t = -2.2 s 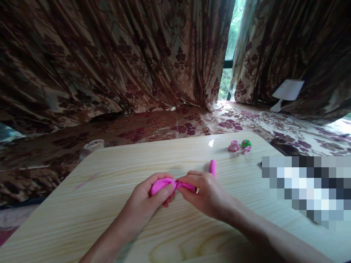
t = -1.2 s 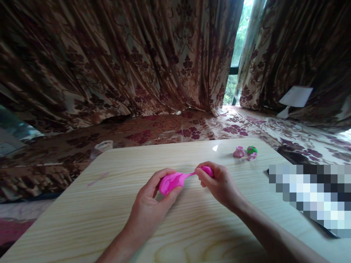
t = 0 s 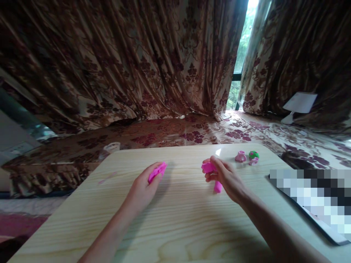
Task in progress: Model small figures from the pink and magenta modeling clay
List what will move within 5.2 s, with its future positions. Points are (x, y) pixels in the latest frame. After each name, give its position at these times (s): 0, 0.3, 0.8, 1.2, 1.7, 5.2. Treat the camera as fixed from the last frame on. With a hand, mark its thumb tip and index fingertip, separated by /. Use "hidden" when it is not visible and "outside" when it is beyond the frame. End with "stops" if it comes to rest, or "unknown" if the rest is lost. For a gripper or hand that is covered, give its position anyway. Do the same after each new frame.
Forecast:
large magenta clay lump: (157, 172) (156, 173) (145, 173) stops
small magenta clay ball: (208, 167) (206, 175) (195, 166) (188, 159) (189, 172) hidden
left hand: (162, 173)/(163, 165) (167, 163)/(168, 155) (194, 146)/(204, 144) (189, 153)/(194, 156) (193, 163)/(197, 162) (165, 160)/(176, 149)
right hand: (212, 158)/(205, 162) (206, 160)/(197, 169) (194, 159)/(189, 146) (205, 160)/(200, 150) (202, 168)/(196, 159) (158, 190)/(152, 165)

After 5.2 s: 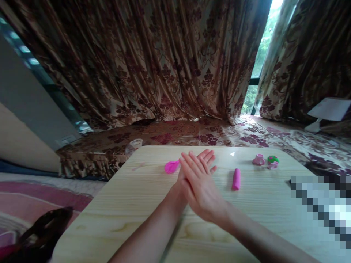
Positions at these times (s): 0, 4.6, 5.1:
left hand: (193, 154)/(201, 145) (189, 156)/(204, 152) (192, 160)/(207, 155)
right hand: (189, 175)/(185, 156) (189, 185)/(184, 163) (191, 186)/(183, 164)

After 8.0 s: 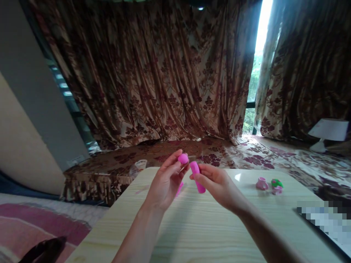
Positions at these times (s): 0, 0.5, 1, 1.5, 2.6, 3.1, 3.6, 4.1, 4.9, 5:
small magenta clay ball: (184, 159) (182, 151) (187, 150) (189, 150) (186, 156) (182, 155) (177, 155) (175, 155) stops
magenta clay cylinder: (197, 178) (189, 172) (193, 170) (192, 171) (185, 180) (179, 178) (177, 178) (175, 177) (177, 179) (177, 179)
left hand: (181, 163)/(180, 150) (178, 153)/(179, 144) (182, 154)/(184, 143) (186, 156)/(186, 144) (186, 163)/(186, 153) (182, 167)/(184, 158) (178, 165)/(183, 158) (174, 164)/(182, 163) (176, 166)/(185, 166) (177, 168)/(184, 165)
right hand: (197, 176)/(191, 172) (187, 169)/(181, 163) (190, 166)/(184, 164) (190, 167)/(185, 167) (192, 158)/(186, 148) (184, 156)/(178, 148) (183, 156)/(175, 144) (180, 156)/(172, 149) (179, 159)/(170, 153) (179, 160)/(170, 149)

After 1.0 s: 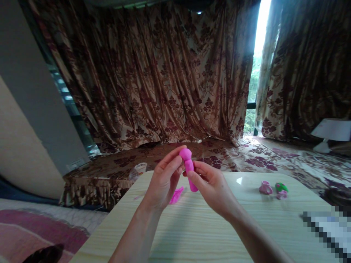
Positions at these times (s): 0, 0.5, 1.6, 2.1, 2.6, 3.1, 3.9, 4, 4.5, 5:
small magenta clay ball: (186, 154) (187, 155) (185, 161) (180, 160) (175, 160) (172, 161) (174, 162) (173, 163) (173, 164) (176, 160)
magenta clay cylinder: (191, 176) (191, 177) (183, 188) (176, 187) (173, 186) (171, 186) (173, 187) (173, 188) (172, 191) (172, 184)
left hand: (181, 158)/(183, 147) (185, 161)/(184, 148) (185, 169)/(184, 157) (180, 173)/(182, 163) (176, 171)/(181, 164) (172, 170)/(180, 169) (174, 172)/(183, 171) (175, 174)/(183, 171) (173, 175)/(182, 176) (175, 171)/(181, 165)
right hand: (189, 172)/(183, 170) (189, 172)/(184, 173) (191, 163)/(184, 152) (181, 162)/(176, 153) (180, 162)/(172, 149) (178, 162)/(169, 154) (177, 165)/(168, 158) (177, 166)/(167, 154) (176, 171)/(166, 158) (176, 163)/(168, 155)

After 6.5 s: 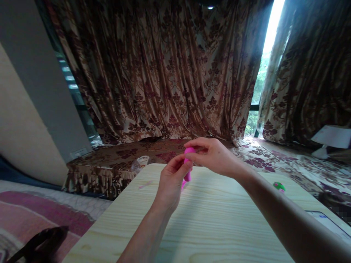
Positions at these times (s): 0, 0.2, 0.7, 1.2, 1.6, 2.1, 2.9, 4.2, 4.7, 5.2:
small magenta clay ball: (190, 152) (190, 153) (185, 150) (187, 151) (184, 149) (186, 149) (192, 158) (194, 159) (195, 160) (191, 158)
magenta clay cylinder: (188, 170) (188, 170) (193, 166) (191, 170) (190, 167) (191, 166) (191, 179) stops
left hand: (191, 163)/(190, 157) (191, 163)/(190, 157) (188, 159)/(188, 156) (194, 159)/(192, 155) (191, 157)/(191, 154) (193, 157)/(193, 153) (194, 169)/(199, 169) stops
right hand: (189, 155)/(184, 148) (188, 155)/(184, 148) (192, 168)/(192, 163) (194, 170)/(190, 170) (190, 177)/(190, 177) (189, 179)/(191, 183) (197, 158)/(190, 151) (196, 160)/(190, 155) (198, 157)/(189, 154) (197, 160)/(187, 154)

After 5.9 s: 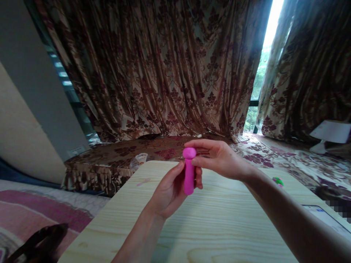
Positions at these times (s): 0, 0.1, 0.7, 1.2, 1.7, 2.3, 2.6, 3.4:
small magenta clay ball: (190, 153) (192, 151) (202, 159) (199, 165) (200, 165) (201, 168) (203, 169) (200, 164)
magenta clay cylinder: (189, 177) (192, 171) (200, 170) (199, 173) (199, 175) (200, 176) (201, 177) (200, 173)
left hand: (184, 164)/(197, 167) (189, 171)/(196, 165) (199, 176)/(199, 172) (199, 179)/(201, 178) (199, 180)/(202, 176) (199, 182)/(201, 179) (199, 181)/(202, 177) (201, 178)/(201, 179)
right hand: (193, 162)/(185, 147) (194, 160)/(187, 144) (202, 166)/(199, 155) (201, 170)/(199, 157) (204, 180)/(202, 182) stops

